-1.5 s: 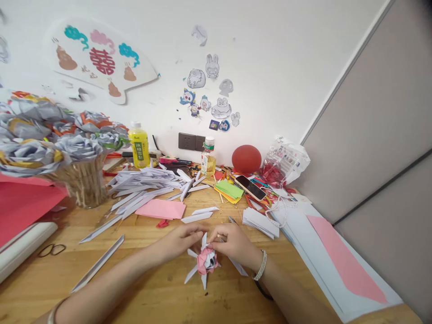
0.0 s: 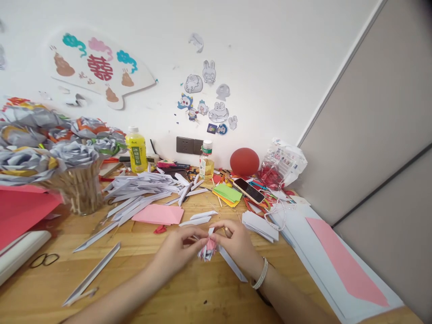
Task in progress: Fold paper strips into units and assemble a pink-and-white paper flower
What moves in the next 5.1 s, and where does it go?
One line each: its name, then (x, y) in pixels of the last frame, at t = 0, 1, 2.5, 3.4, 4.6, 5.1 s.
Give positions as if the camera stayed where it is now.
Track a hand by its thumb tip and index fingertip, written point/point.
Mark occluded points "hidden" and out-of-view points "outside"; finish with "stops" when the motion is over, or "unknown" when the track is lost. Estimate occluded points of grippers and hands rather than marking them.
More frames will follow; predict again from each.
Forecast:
pink-and-white paper flower: (209, 248) (202, 264) (200, 268) (199, 268) (208, 254) (206, 254)
left hand: (209, 239)/(211, 237) (208, 243)/(201, 252) (207, 246)/(198, 249) (207, 243)/(196, 245) (207, 241)/(207, 238) (209, 241)/(207, 239)
right hand: (212, 235)/(210, 230) (204, 249)/(207, 244) (203, 253)/(200, 258) (203, 258)/(195, 268) (209, 237)/(207, 235) (210, 238)/(207, 235)

